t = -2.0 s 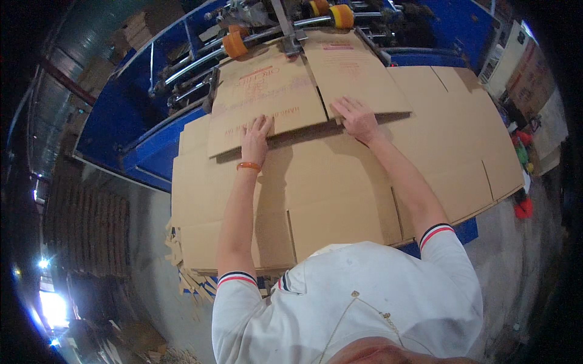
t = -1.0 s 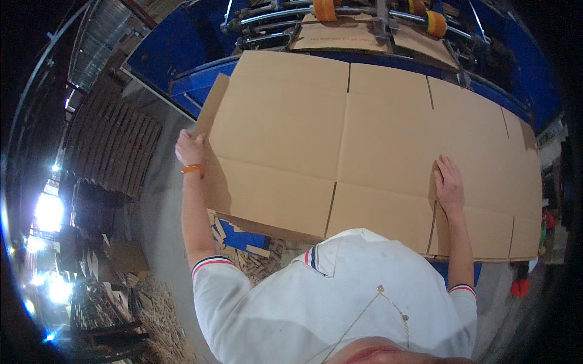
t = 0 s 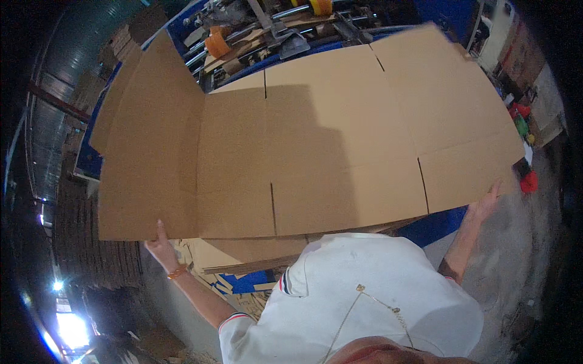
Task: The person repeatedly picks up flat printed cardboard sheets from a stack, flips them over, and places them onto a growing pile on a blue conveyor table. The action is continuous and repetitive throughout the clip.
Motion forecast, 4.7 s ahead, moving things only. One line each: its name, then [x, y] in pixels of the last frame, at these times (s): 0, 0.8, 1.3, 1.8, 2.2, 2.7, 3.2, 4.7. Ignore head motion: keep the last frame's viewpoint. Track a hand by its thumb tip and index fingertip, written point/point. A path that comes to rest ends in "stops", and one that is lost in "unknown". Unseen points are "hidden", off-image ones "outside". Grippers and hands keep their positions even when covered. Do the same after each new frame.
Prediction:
printed cardboard box sheet: [314, 146] [314, 136] [304, 131] [286, 105] [283, 76] [263, 50] [263, 50] hidden
printed cardboard box sheet: [255, 250] [255, 250] [255, 250] [255, 250] [255, 250] [255, 250] [255, 250] [284, 168]
small cardboard scrap: hidden hidden hidden [178, 151] [178, 151] [180, 143] [158, 171] hidden
left hand: [159, 221]/[154, 220] [274, 217]/[288, 196] [274, 206]/[287, 183] [264, 166]/[266, 146] [262, 128]/[257, 112] [190, 137]/[177, 148] [157, 161]/[166, 169] [158, 190]/[156, 195]
right hand: [497, 180]/[494, 175] [375, 187]/[363, 175] [374, 174]/[358, 161] [362, 129]/[350, 114] [352, 89]/[345, 74] [353, 78]/[360, 61] [361, 79]/[366, 69] [348, 92]/[348, 85]

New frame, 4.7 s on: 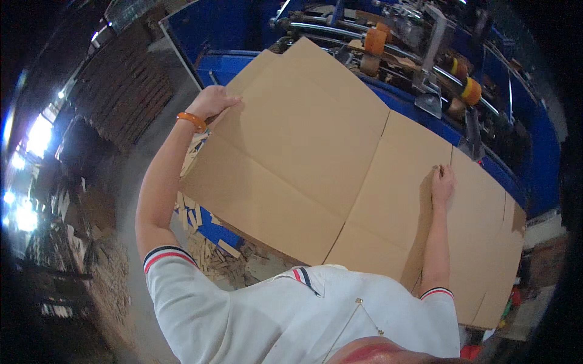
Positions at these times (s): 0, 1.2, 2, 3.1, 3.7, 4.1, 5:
printed cardboard box sheet: [369, 187] [399, 196] [405, 191] [382, 180] [383, 179] [385, 177] [406, 116]
left hand: [238, 99]/[229, 101] [223, 130]/[219, 121] [302, 193]/[321, 180] [300, 96]/[300, 112] [301, 103]/[288, 113] [310, 119]/[303, 108] [364, 139]/[365, 115]
right hand: [437, 171]/[441, 166] [466, 327]/[468, 323] [453, 266]/[466, 258] [480, 191]/[467, 195] [471, 184]/[466, 195] [450, 194]/[457, 187] [432, 172]/[444, 156]

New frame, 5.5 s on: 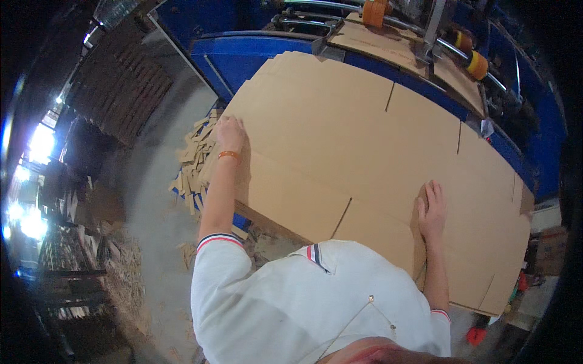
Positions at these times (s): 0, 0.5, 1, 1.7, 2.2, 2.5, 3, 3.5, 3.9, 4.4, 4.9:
printed cardboard box sheet: [373, 168] [395, 182] [401, 184] [461, 215] [443, 166] [430, 151] [428, 101] [424, 57] stops
printed cardboard box sheet: hidden hidden hidden [375, 241] [375, 241] [375, 241] [375, 241] [371, 168] [381, 166] [401, 181] [397, 177]
left hand: [241, 118]/[233, 121] [225, 96]/[222, 94] [243, 179]/[220, 152] [231, 120]/[229, 116] [312, 187]/[340, 180] [321, 173]/[349, 164] [349, 102]/[366, 92] [238, 118]/[223, 117] [224, 95]/[209, 101] [227, 50]/[221, 43] [231, 162]/[220, 139]
right hand: [422, 203]/[429, 186] [424, 211]/[434, 197] [466, 292]/[470, 297] [477, 282]/[491, 280] [419, 239]/[434, 219] [397, 218]/[409, 198] [424, 146]/[436, 130] [430, 204]/[436, 190] [430, 201]/[436, 188] [431, 213]/[440, 201] [471, 307]/[470, 305]

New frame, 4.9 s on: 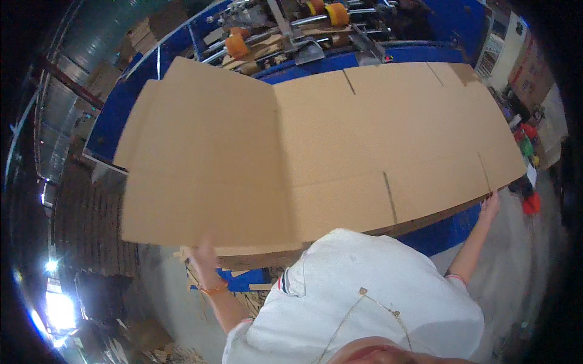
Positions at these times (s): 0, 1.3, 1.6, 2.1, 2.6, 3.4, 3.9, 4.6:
printed cardboard box sheet: [323, 155] [320, 127] [311, 117] [255, 59] [255, 59] [255, 59] [255, 59] hidden
printed cardboard box sheet: hidden [353, 197] [353, 197] [353, 197] [353, 197] [257, 171] [300, 158] [323, 155]
left hand: [198, 236]/[181, 225] [276, 216]/[290, 191] [268, 191]/[280, 166] [247, 148]/[242, 133] [196, 141]/[186, 144] [194, 186]/[188, 190] [170, 173]/[164, 176] [215, 247]/[190, 233]
right hand: [490, 187]/[488, 187] [371, 193]/[364, 174] [359, 167]/[351, 151] [358, 123]/[355, 108] [368, 121]/[366, 113] [374, 120]/[371, 113] [367, 122]/[365, 113] [473, 181]/[481, 178]

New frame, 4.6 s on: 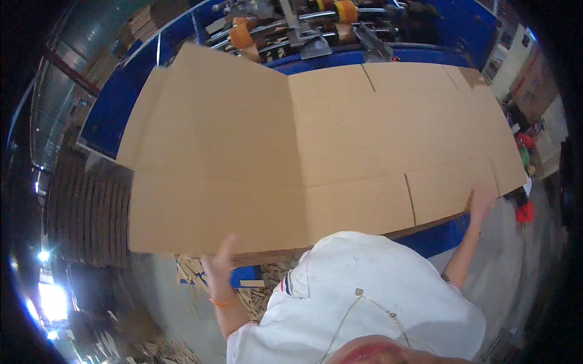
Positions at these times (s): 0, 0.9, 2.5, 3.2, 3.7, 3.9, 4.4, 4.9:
printed cardboard box sheet: [328, 150] [331, 128] [324, 99] [331, 88] [332, 92] [321, 76] [260, 55] [260, 55]
printed cardboard box sheet: hidden [353, 209] [353, 209] [353, 209] [353, 209] [353, 209] [353, 209] [299, 158]
left hand: [214, 240]/[189, 224] [252, 201]/[253, 178] [209, 135]/[209, 153] [219, 129]/[211, 137] [301, 200]/[291, 169] [296, 165]/[288, 137] [253, 128]/[236, 113] [177, 191]/[171, 202]
right hand: [477, 187]/[486, 185] [422, 155]/[425, 138] [407, 77]/[406, 91] [381, 100]/[387, 91] [371, 182]/[372, 148] [362, 146]/[362, 116] [356, 124]/[355, 102] [367, 162]/[364, 141]

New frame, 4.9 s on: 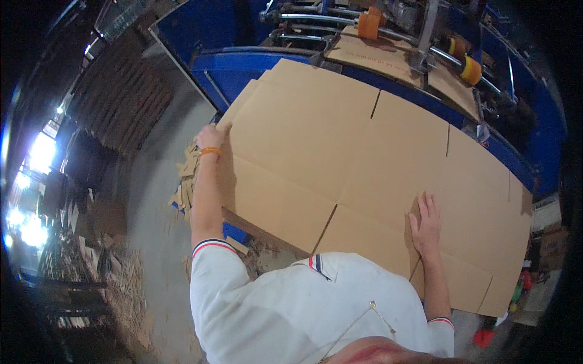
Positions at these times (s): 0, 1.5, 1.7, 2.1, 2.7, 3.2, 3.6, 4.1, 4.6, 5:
printed cardboard box sheet: [369, 177] [382, 188] [390, 188] [405, 171] [401, 147] [403, 113] [396, 61] stops
left hand: [227, 126]/[215, 132] [204, 140]/[197, 127] [224, 145]/[222, 140] [289, 164]/[294, 147] [315, 175]/[342, 162] [348, 127]/[362, 115] [294, 91]/[282, 78] [273, 83]/[263, 78] [291, 69]/[292, 64] [211, 81]/[203, 80]
right hand: [412, 216]/[422, 198] [469, 325]/[469, 317] [470, 313]/[477, 310] [467, 244]/[481, 235] [407, 223]/[412, 201] [432, 164]/[433, 148] [445, 152]/[454, 144] [449, 156]/[454, 151] [456, 164]/[458, 159] [455, 160]/[457, 154]

